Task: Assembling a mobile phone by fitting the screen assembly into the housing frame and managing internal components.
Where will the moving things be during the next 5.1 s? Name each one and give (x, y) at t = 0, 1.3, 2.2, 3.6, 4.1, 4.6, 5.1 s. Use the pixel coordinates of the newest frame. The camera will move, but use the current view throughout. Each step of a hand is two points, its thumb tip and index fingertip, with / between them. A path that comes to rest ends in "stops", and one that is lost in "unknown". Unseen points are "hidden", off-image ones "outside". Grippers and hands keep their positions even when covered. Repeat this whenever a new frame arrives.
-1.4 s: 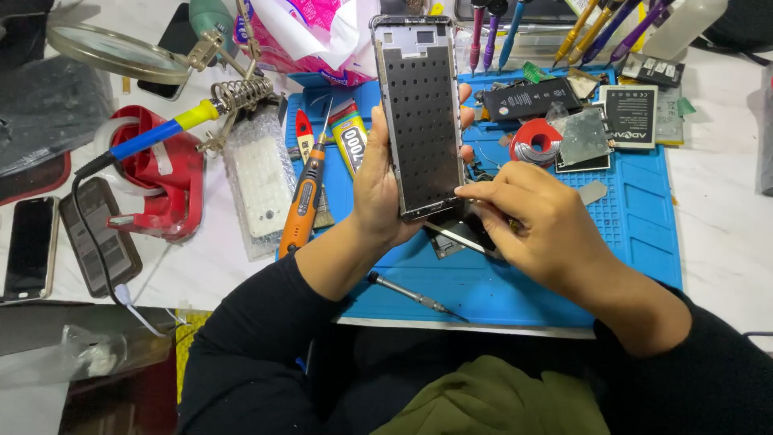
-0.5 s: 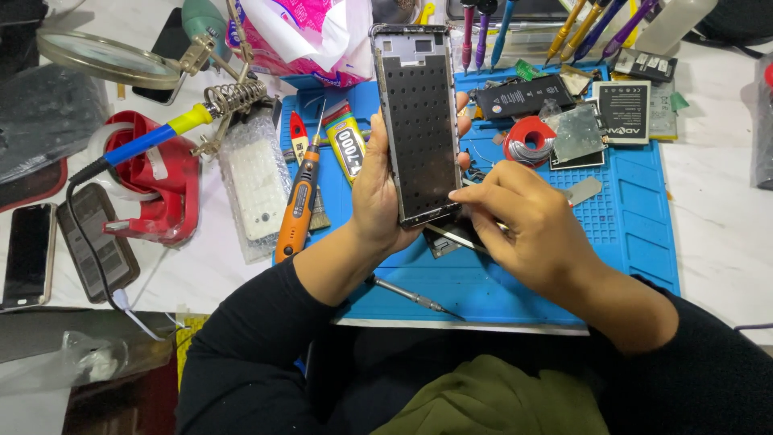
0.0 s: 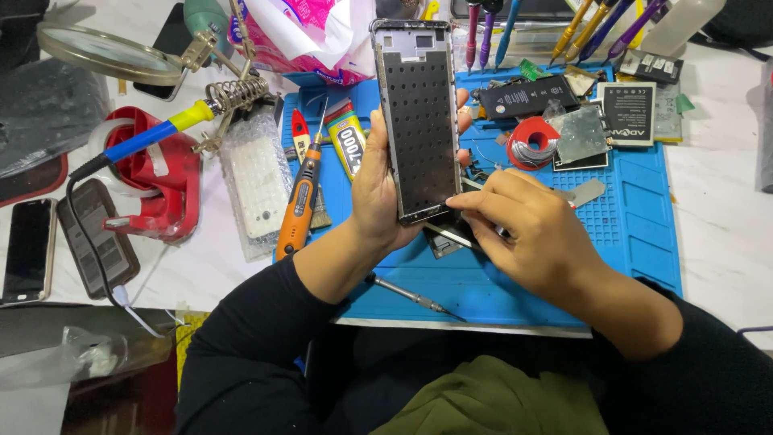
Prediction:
black phone housing frame: (419, 121) (444, 134) (457, 147) (463, 146) (468, 154) (482, 172) (488, 176)
small thin pick tool: hidden hidden hidden hidden (480, 182) (488, 166) (478, 162)
left hand: (375, 114)/(440, 84) (405, 122)/(462, 97) (419, 133)/(482, 119) (423, 134)/(486, 142) (434, 134)/(509, 144) (448, 143)/(511, 166) (456, 151)/(513, 180)
right hand: (466, 211)/(451, 202) (445, 235)/(436, 227) (438, 241)/(437, 245) (445, 231)/(436, 228) (496, 186)/(488, 186) (510, 172)/(496, 168) (497, 175)/(488, 160)

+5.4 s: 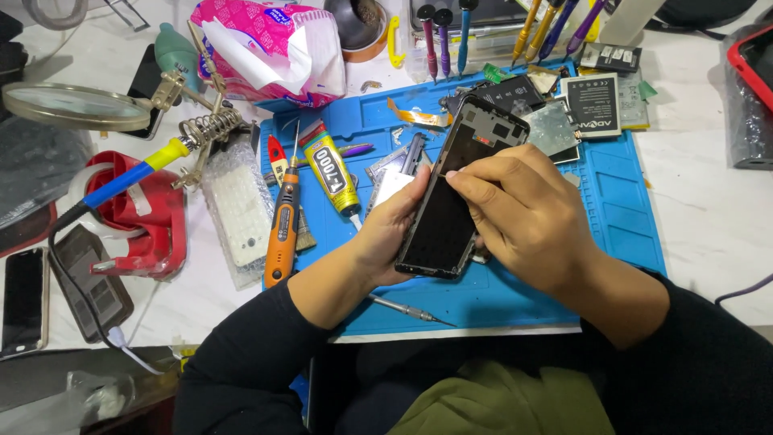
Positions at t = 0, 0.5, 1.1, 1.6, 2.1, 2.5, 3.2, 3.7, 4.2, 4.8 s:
black phone housing frame: (459, 187) (460, 188) (458, 187) (456, 184) (453, 182) (452, 180) (450, 179) (450, 179) (449, 176) (416, 162)
left hand: (426, 167)/(480, 188) (427, 171)/(476, 183) (429, 173)/(477, 187) (423, 169)/(478, 183) (421, 168)/(476, 179) (419, 165)/(488, 179) (416, 162)/(484, 174) (416, 163)/(486, 179) (417, 162)/(484, 186) (375, 159)/(427, 126)
right hand: (464, 187)/(452, 173) (465, 182)/(455, 169) (460, 195)/(444, 181) (450, 207)/(438, 195) (443, 221)/(433, 208) (438, 237)/(422, 225) (428, 250)/(410, 244) (420, 257)/(406, 254) (415, 257)/(405, 257) (417, 254)/(401, 246)

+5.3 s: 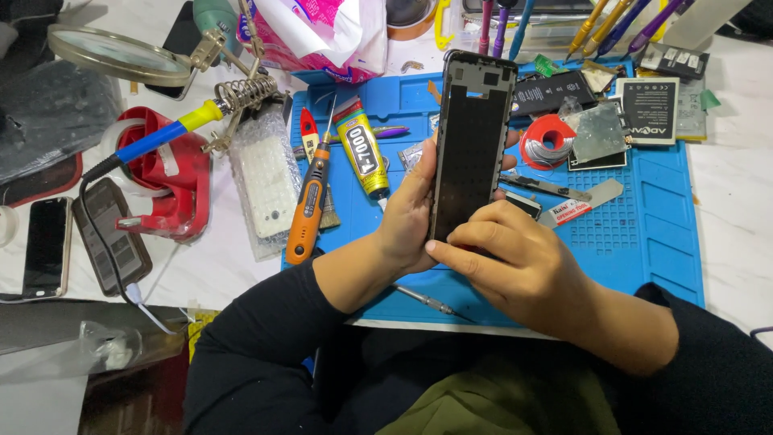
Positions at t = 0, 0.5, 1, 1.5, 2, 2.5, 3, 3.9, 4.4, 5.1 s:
black phone housing frame: (470, 153) (481, 159) (487, 164) (492, 167) (490, 164) (487, 162) (489, 167) (499, 188) (510, 203) (503, 186)
small thin pick tool: hidden hidden hidden hidden hidden (452, 228) (461, 222) (497, 189) (539, 154) hidden
left hand: (429, 137)/(498, 128) (443, 145)/(518, 165) (451, 149)/(507, 138) (459, 154)/(511, 143) (456, 150)/(516, 154) (450, 149)/(523, 159) (453, 156)/(512, 149) (469, 175)/(508, 149) (492, 192)/(526, 166) (464, 163)/(546, 159)
right hand: (454, 259)/(433, 247) (478, 226)/(455, 222) (471, 226)/(453, 211) (475, 232)/(452, 223) (486, 221)/(462, 205) (469, 229)/(458, 216) (474, 224)/(465, 213) (512, 187)/(499, 180) (553, 158)/(545, 143) (607, 116)/(607, 109)

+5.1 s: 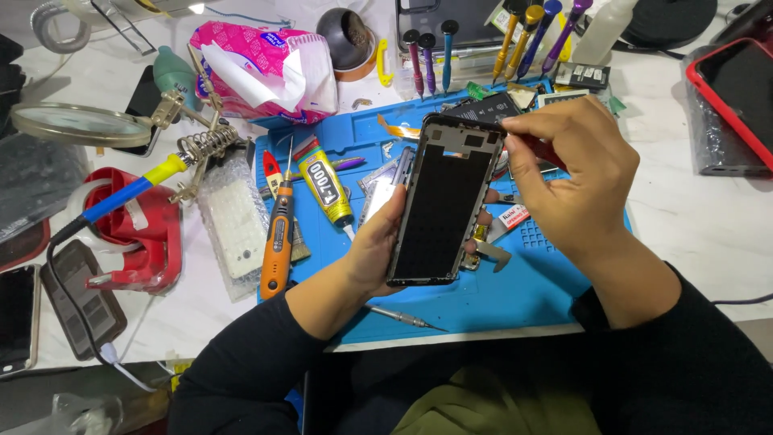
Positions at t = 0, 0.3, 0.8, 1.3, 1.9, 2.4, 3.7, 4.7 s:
black phone housing frame: (442, 201) (443, 200) (449, 210) (453, 215) (458, 221) stops
left hand: (403, 184)/(476, 172) (404, 185)/(481, 176) (418, 188)/(488, 188) (432, 201)/(480, 174) (441, 212)/(481, 192) (440, 211)/(485, 191) (444, 210)/(480, 193) (446, 208)/(485, 197)
right hand: (512, 131)/(510, 125) (513, 135)/(507, 129) (507, 138)/(502, 134) (505, 147)/(490, 133) (505, 155)/(496, 146) (508, 149)/(498, 132) (501, 154)/(482, 137) (509, 162)/(488, 140)

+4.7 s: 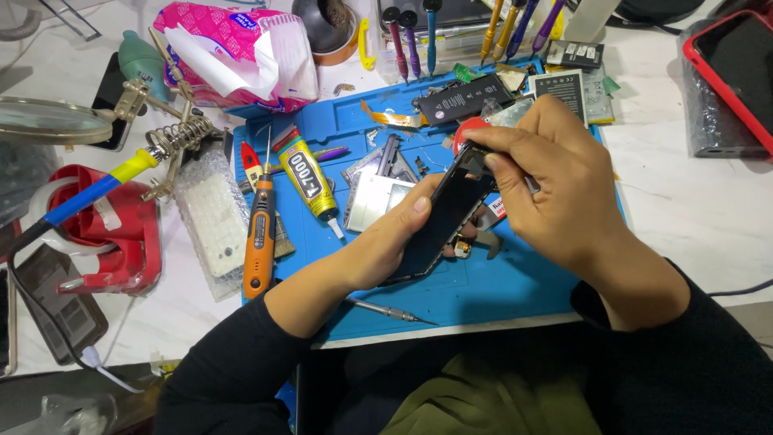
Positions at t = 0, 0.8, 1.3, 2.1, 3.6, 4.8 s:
right hand: (494, 149)/(472, 126) (475, 142)/(465, 135) (485, 142)/(466, 126) (476, 140)/(463, 132) (485, 139)/(462, 115) (483, 147)/(465, 122)

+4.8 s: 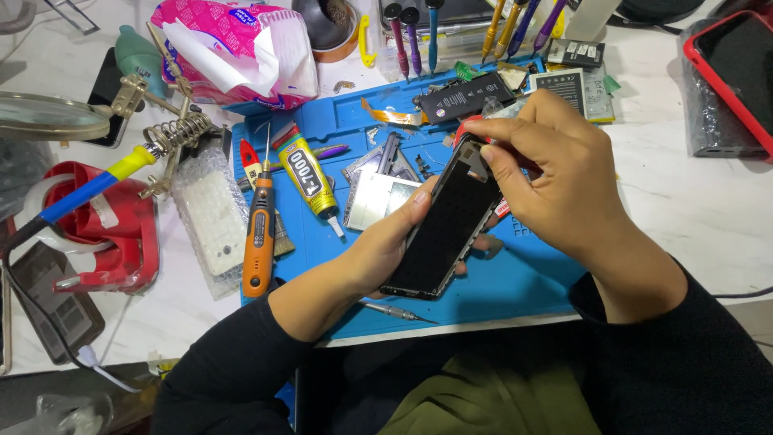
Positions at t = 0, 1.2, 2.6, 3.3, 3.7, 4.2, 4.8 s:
left hand: (427, 195)/(478, 173) (429, 193)/(486, 193) (424, 193)/(474, 182) stops
right hand: (489, 145)/(471, 120) (490, 143)/(473, 137) (488, 141)/(466, 123) (496, 128)/(489, 129) (493, 137)/(477, 124) (486, 142)/(469, 132) (480, 139)/(473, 141)

